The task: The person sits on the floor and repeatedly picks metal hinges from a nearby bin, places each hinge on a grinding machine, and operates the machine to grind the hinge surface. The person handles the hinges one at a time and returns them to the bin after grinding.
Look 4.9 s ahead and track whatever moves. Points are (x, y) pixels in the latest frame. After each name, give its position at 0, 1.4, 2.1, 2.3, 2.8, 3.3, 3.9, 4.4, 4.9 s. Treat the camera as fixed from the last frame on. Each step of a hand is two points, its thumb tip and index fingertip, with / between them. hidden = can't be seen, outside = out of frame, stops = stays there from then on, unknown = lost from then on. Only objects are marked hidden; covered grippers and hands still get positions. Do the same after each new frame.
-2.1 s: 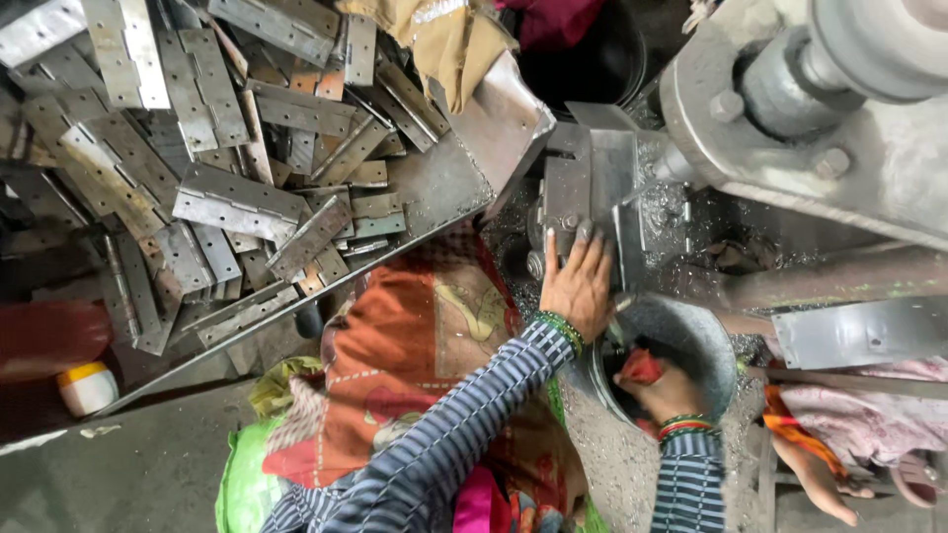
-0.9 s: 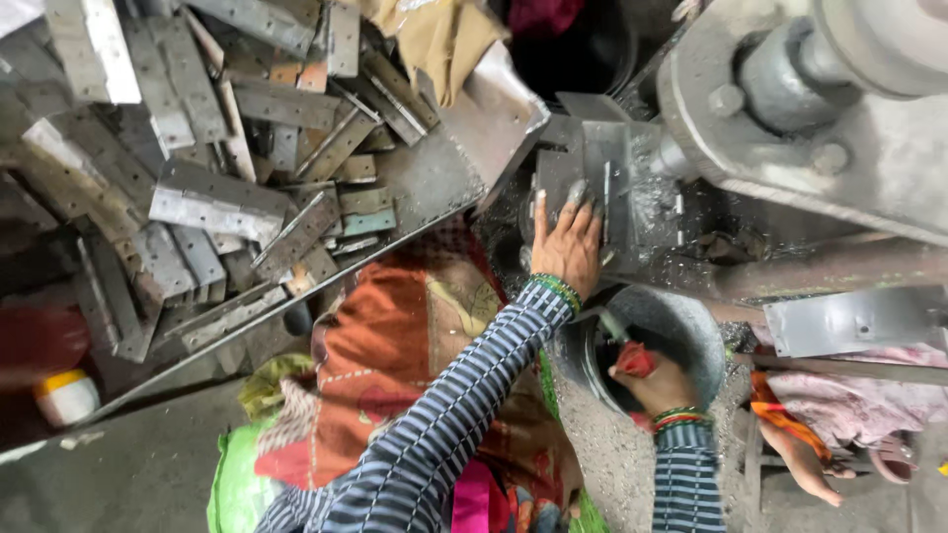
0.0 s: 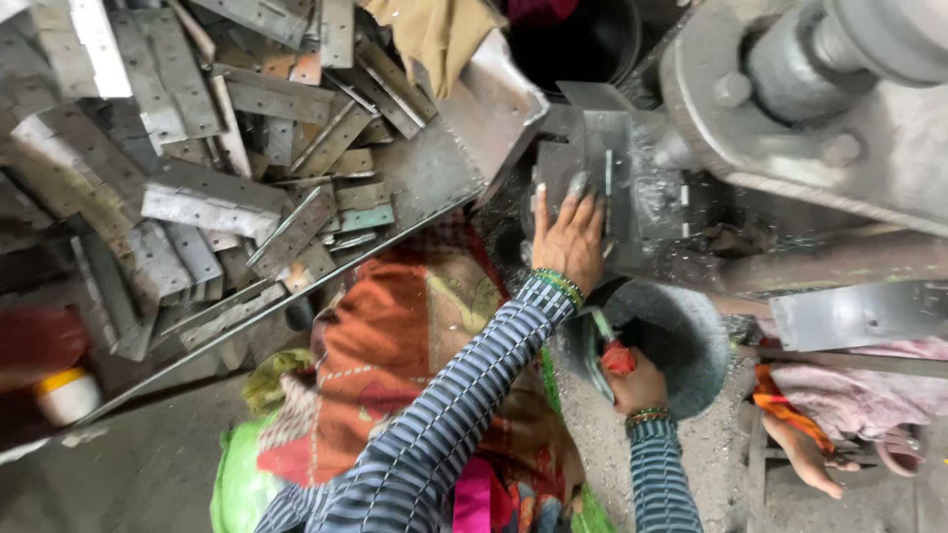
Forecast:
green machine lever with red cloth grip: (603, 326) (616, 325) (621, 322) (612, 327) (627, 339) (630, 344) (630, 326) stops
grey steel hinge: (604, 192) (611, 162) (614, 154) (619, 151) (630, 265) (639, 243) (634, 232) (627, 209) (626, 191)
left hand: (602, 238)/(598, 198) (603, 192)/(607, 161) (597, 179)/(612, 145) (604, 183)/(614, 141) (606, 303)/(613, 257) (651, 294)/(645, 250) (621, 277)/(625, 227) (632, 259)/(617, 211) (627, 235)/(618, 196)
right hand: (600, 366)/(616, 359) (618, 368)/(634, 368) (620, 374)/(639, 372) (608, 368)/(623, 362) (626, 385)/(646, 381) (626, 391)/(655, 378) (630, 376)/(653, 371) stops

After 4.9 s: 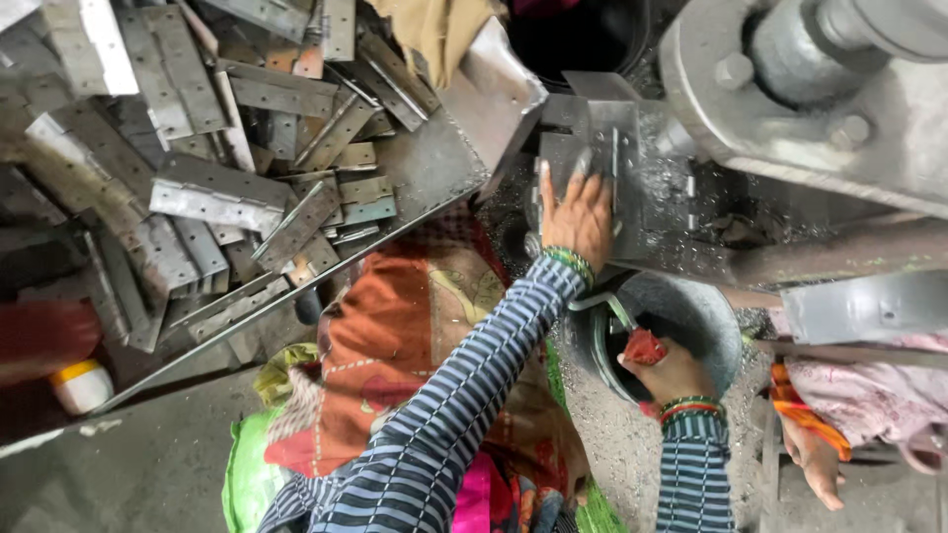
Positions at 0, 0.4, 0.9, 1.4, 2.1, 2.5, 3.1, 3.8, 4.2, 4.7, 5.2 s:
grey steel hinge: (610, 170) (613, 159) (617, 136) (608, 77) hidden hidden hidden hidden hidden hidden hidden
brownish steel hinge: (298, 224) (298, 224) (298, 224) (298, 224) (324, 194) (327, 207) (479, 184) (604, 233) (607, 205) (609, 178) (613, 159)
left hand: (613, 216)/(604, 177) (610, 205)/(606, 168) (602, 183)/(609, 162) (626, 225)/(618, 182) (314, 216)/(306, 187) (290, 207)/(287, 186) (471, 218)/(457, 194) (600, 267)/(596, 215) (597, 251)/(599, 203) (612, 226)/(601, 185) (607, 205)/(606, 166)
right hand: (621, 365)/(646, 362) (604, 356)/(617, 353) (606, 358)/(616, 353) (617, 369)/(643, 365) (610, 348)/(632, 344) (605, 351)/(629, 349) (600, 365)/(625, 357) (612, 365)/(629, 360) (600, 351)/(617, 344) stops

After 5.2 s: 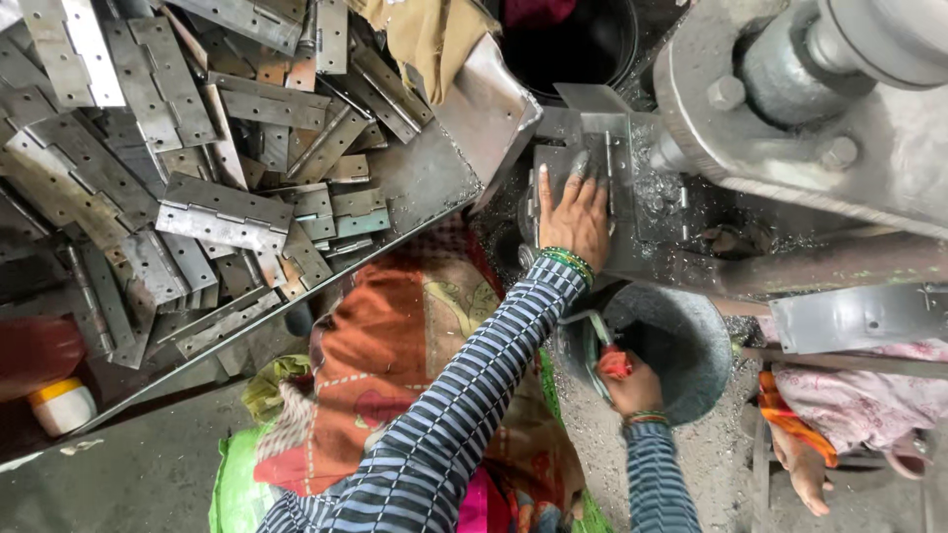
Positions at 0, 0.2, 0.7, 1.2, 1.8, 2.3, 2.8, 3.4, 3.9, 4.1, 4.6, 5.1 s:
green machine lever with red cloth grip: (600, 327) (602, 327) (601, 325) (617, 351) (618, 344) (619, 325) (619, 321) (621, 321) (618, 320) (610, 326) (616, 325) (620, 326)
brownish steel hinge: (604, 175) (602, 173) (604, 147) (613, 291) (625, 248) (611, 227) (610, 202) (613, 196) (611, 182) (616, 171) (613, 149) (617, 148)
left hand: (601, 222)/(599, 183) (595, 208)/(599, 176) (589, 174)/(600, 141) (593, 307)/(613, 284) (632, 322)/(623, 265) (612, 277)/(604, 225) (620, 252)/(603, 204) (611, 246)/(605, 203) (603, 228)/(604, 191) (606, 214)/(611, 179) (600, 179)/(608, 150) (614, 225)/(610, 193)
right hand: (598, 364)/(616, 356) (602, 367)/(614, 364) (598, 370)/(610, 362) (614, 387)/(635, 378) (612, 385)/(636, 373) (616, 371)/(639, 366) (623, 378)/(642, 370) (632, 375)/(649, 367) (624, 371)/(643, 368) (611, 366)/(626, 360) (617, 369)/(636, 357) (616, 374)/(635, 371)

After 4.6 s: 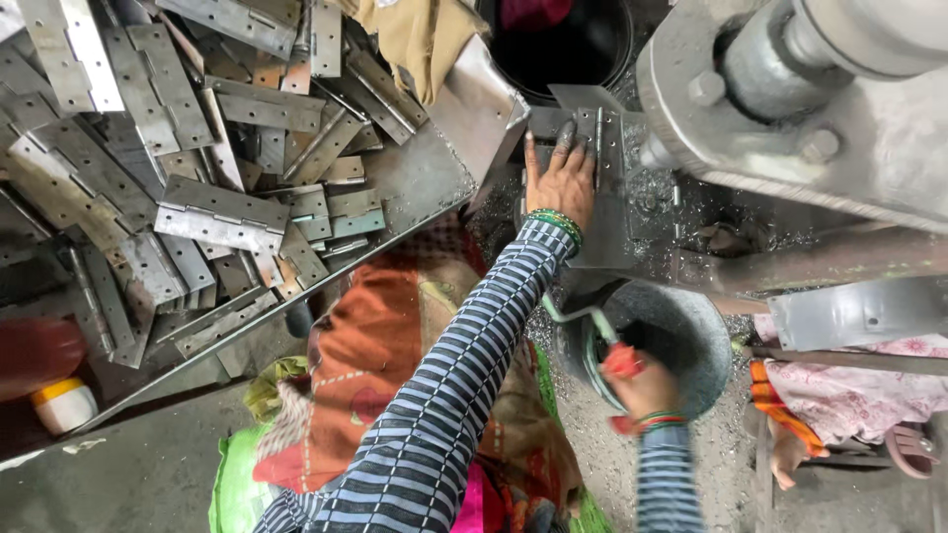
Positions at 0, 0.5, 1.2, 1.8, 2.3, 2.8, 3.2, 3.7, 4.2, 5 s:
green machine lever with red cloth grip: (603, 324) (606, 325) (611, 312) (599, 325) (604, 329) (593, 344) (594, 339) (593, 333) (594, 331) (605, 328)
shiny steel hinge: (222, 215) (222, 215) (252, 182) (246, 192) (253, 200) (556, 242) (584, 248) (591, 224) (591, 197) (588, 163)
left hand: (582, 179)/(590, 150) (595, 224)/(592, 193) (322, 231)/(319, 209) (270, 215)/(269, 204) (283, 222)/(286, 220) (545, 285)/(571, 258) (577, 304)/(577, 261) (588, 283)/(581, 226) (592, 254)/(583, 215) (577, 201)/(585, 168)
right hand: (604, 368)/(623, 356) (602, 373)/(622, 370) (605, 359)/(622, 355) (595, 373)/(617, 367) (599, 379)/(620, 370) (590, 392)/(613, 381) (592, 388)/(615, 375) (591, 372)/(605, 365) (590, 374)/(602, 367) (605, 379)/(625, 376)

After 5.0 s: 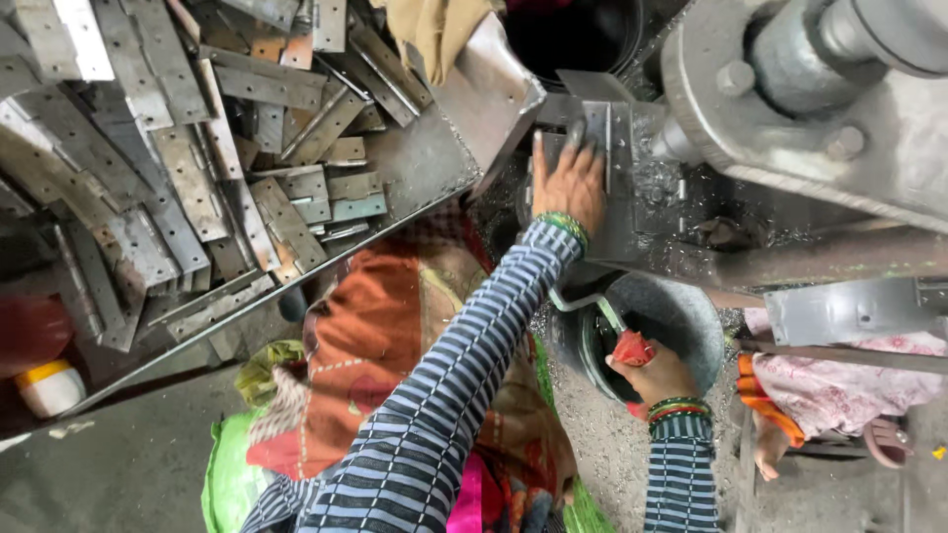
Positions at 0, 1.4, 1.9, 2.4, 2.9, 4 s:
green machine lever with red cloth grip: (610, 312) (603, 334) (619, 314) (612, 317) (605, 322) (596, 322)
shiny steel hinge: (601, 145) (621, 226) (611, 211) (600, 205) (603, 193) (610, 144)
left hand: (592, 182)/(600, 150) (633, 268)/(633, 228) (621, 259)/(603, 201) (613, 262)/(590, 217) (598, 243)/(593, 204) (585, 206)/(595, 183)
right hand: (609, 362)/(628, 360) (605, 368)/(631, 357) (621, 364)/(643, 361) (610, 364)/(630, 360) (604, 364)/(621, 359) (593, 362)/(607, 358)

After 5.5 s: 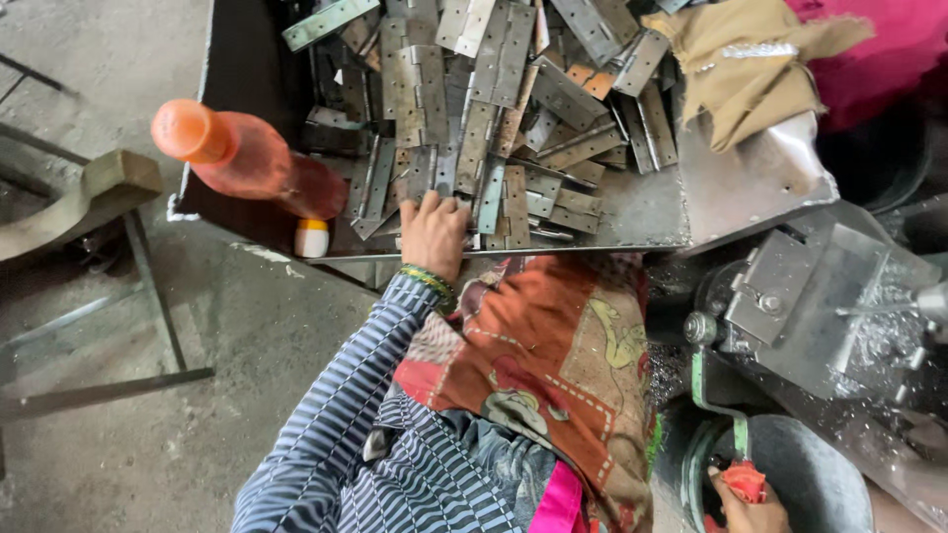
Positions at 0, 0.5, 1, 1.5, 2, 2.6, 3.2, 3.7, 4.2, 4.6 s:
green machine lever with red cloth grip: (741, 429) (730, 445) (734, 452) (734, 446) (747, 451) (745, 450) (741, 445) (757, 460) (751, 471) (753, 460)
dull steel hinge: (430, 237) (693, 261) (795, 367) (815, 343) (823, 322) (841, 304) (849, 276) (826, 358) (842, 376) (816, 383)
left hand: (459, 223)/(464, 221) (667, 264)/(699, 253) (749, 389)/(774, 379) (793, 379)/(812, 340) (805, 363)/(819, 320) (822, 349)/(835, 307) (819, 298)/(842, 271) (803, 420)/(805, 355) (843, 426)/(847, 386) (802, 431)/(813, 376)
right hand: (717, 450)/(741, 458) (703, 481)/(735, 482) (711, 491)/(733, 501) (720, 487)/(741, 490) (723, 502)/(746, 500) (726, 489)/(747, 495) (717, 480)/(735, 479) (736, 510)/(755, 517) (729, 513)/(759, 520) (732, 504)/(754, 509)

